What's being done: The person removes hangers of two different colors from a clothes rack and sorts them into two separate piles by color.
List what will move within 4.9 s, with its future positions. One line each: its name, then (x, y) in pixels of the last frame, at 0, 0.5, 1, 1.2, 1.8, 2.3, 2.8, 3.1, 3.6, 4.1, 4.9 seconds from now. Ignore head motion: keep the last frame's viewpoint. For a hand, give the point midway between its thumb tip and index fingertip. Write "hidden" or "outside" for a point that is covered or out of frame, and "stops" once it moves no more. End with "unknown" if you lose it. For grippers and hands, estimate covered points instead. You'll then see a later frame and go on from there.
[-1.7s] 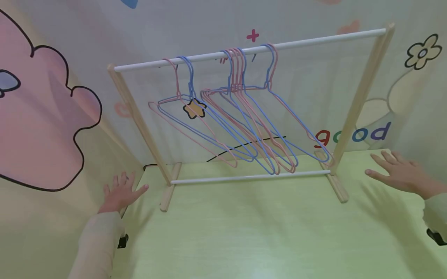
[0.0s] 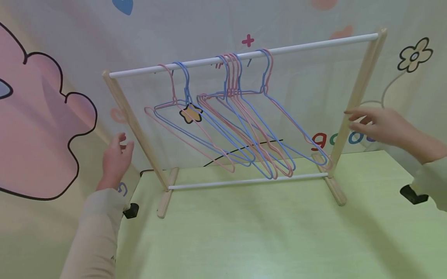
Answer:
pink wire hanger: (272, 119) (272, 119) (272, 119) (272, 119) (273, 120) (278, 105) (308, 101) (322, 104) (336, 121) (340, 142) (338, 176)
left hand: (137, 137) (142, 128) stops
right hand: (340, 122) (316, 115) (296, 119) (293, 121) (287, 125) (298, 115) (327, 111) (342, 113) (358, 127) (362, 143) (359, 175)

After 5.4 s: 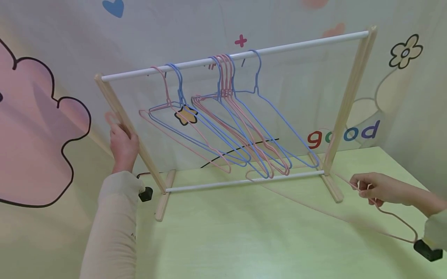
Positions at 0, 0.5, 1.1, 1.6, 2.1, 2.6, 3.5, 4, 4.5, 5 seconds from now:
pink wire hanger: (329, 195) (326, 204) (325, 214) (325, 217) (325, 220) stops
right hand: (349, 189) (347, 202) (347, 212) (346, 215) (344, 218) (347, 220) (332, 194) (319, 158) (305, 134) (289, 126)

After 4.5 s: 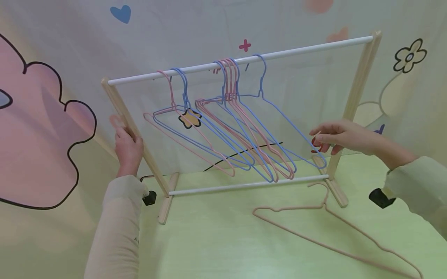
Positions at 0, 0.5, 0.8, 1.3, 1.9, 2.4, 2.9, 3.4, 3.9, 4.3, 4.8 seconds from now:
blue wire hanger: (268, 122) (268, 122) (267, 124) (271, 112) (301, 116) (310, 134) (303, 156) (291, 182) (277, 195) (261, 206) (243, 217)
right hand: (309, 138) (293, 129) (289, 133) (301, 126) (337, 130) (348, 146) (339, 166) (324, 187) (309, 200) (295, 208) (280, 217)

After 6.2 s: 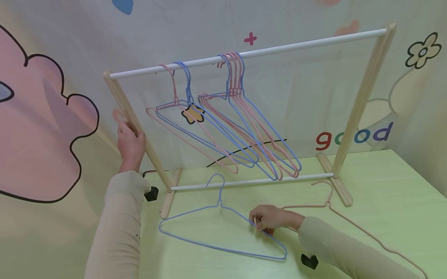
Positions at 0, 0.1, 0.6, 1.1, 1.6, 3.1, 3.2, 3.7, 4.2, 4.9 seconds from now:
blue wire hanger: (221, 227) (221, 228) (221, 232) (221, 234) stops
right hand: (256, 222) (256, 222) (257, 225) (256, 226) (254, 223) (247, 181) (249, 174) (256, 135) (265, 120) (270, 127)

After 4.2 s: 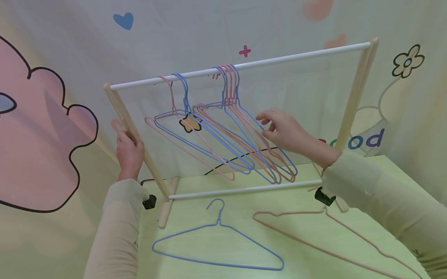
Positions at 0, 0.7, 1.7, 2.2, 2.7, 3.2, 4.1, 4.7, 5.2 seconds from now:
blue wire hanger: (249, 129) (250, 127) (279, 122) (287, 139) (285, 156) (276, 175) (251, 208) (237, 226) (223, 237)
right hand: (260, 127) (265, 133) (304, 134) (315, 150) (311, 165) (300, 183) (278, 211) (266, 226) (257, 232)

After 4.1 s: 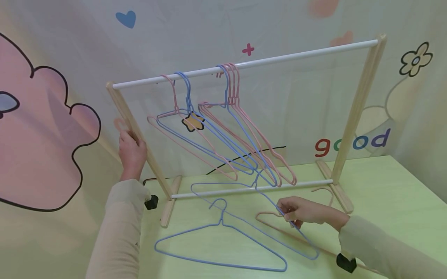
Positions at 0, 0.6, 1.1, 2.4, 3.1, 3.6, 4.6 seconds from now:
blue wire hanger: (254, 208) (240, 226) (226, 237) (221, 239) stops
right hand: (281, 212) (269, 227) (260, 233) (248, 230) (247, 228) (244, 218) (240, 193)

